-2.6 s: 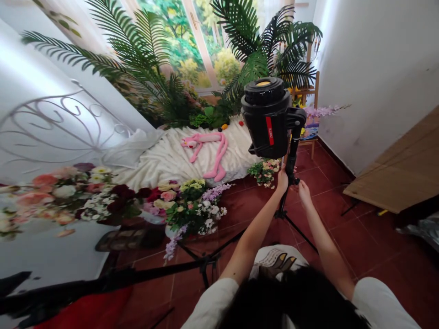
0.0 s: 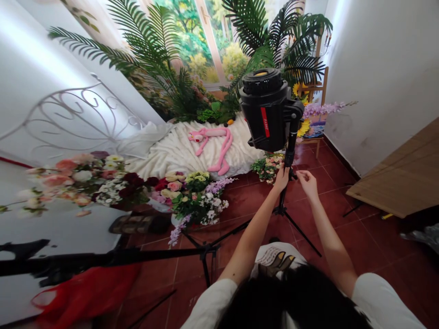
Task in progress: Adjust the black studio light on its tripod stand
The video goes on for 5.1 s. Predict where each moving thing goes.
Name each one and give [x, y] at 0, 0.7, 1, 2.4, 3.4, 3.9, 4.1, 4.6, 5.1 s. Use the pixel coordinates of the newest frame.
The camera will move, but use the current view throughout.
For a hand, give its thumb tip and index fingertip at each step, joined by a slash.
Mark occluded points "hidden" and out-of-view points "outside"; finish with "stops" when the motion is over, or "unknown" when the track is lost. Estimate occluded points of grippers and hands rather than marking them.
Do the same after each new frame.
black ZHEYU studio light on tripod stand: [266, 113] [266, 113] [266, 114] [267, 55] [269, 51] [266, 51] [264, 53] [260, 54] [259, 53]
right hand: [297, 172]/[298, 173] [280, 163]/[287, 155] [279, 159]/[286, 155] [283, 133]/[288, 124] [293, 180]/[291, 178] [294, 184]/[296, 174] [295, 184]/[296, 177] [295, 180]/[295, 181] [296, 172]/[295, 183]

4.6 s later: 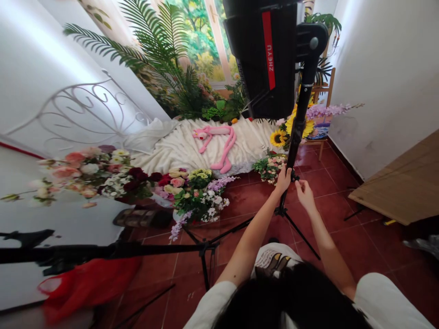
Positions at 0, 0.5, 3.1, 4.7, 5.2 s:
black ZHEYU studio light on tripod stand: [266, 53] [265, 52] [287, 50] hidden hidden
black dome reflector lamp on tripod stand: [65, 253] [65, 253] [65, 253] outside outside
left hand: [290, 166]/[292, 166] [290, 167]/[291, 166] [246, 205]/[250, 206] [103, 253]/[107, 243] [104, 250]/[111, 241]
right hand: [296, 181]/[296, 183] [297, 173]/[296, 184] [252, 205]/[252, 213] [125, 243]/[119, 239] [115, 232]/[129, 235]

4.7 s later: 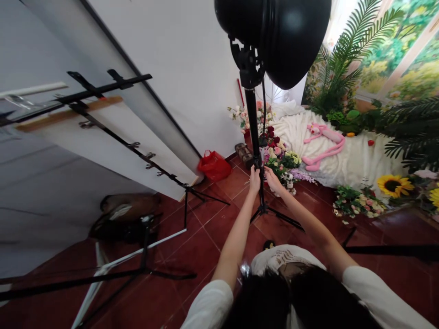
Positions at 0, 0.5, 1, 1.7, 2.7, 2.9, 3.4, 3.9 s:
black dome reflector lamp on tripod stand: [251, 105] [254, 109] [255, 110] [255, 110] [254, 110] [255, 110] [256, 106] [255, 92]
right hand: [264, 172]/[262, 167] [263, 161]/[265, 168] [262, 163]/[265, 168] unknown

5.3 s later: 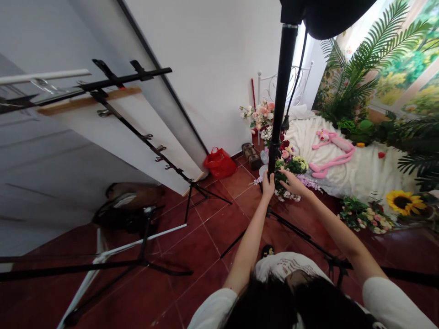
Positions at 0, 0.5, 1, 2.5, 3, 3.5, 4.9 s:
right hand: [280, 181]/[277, 171] [277, 184]/[276, 172] [278, 182]/[274, 170] [272, 164]/[273, 166] [278, 168]/[271, 172] [273, 165]/[275, 174] [372, 222]/[369, 225]

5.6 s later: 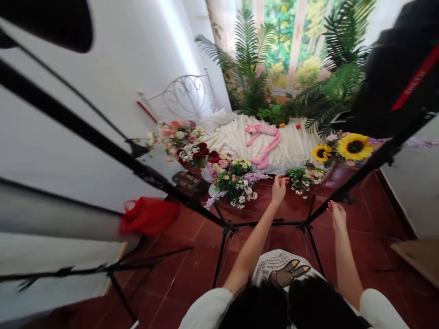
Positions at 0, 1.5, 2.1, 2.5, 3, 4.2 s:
black ZHEYU studio light on tripod stand: [401, 73] [371, 76] [376, 76] [376, 75] [375, 74] [372, 76]
left hand: [284, 177]/[284, 175] [347, 186]/[346, 187] stops
right hand: [330, 199]/[331, 202] [349, 195]/[343, 199] [356, 198]/[345, 206] [353, 195]/[355, 203] [349, 196]/[355, 204] [366, 155]/[408, 137]

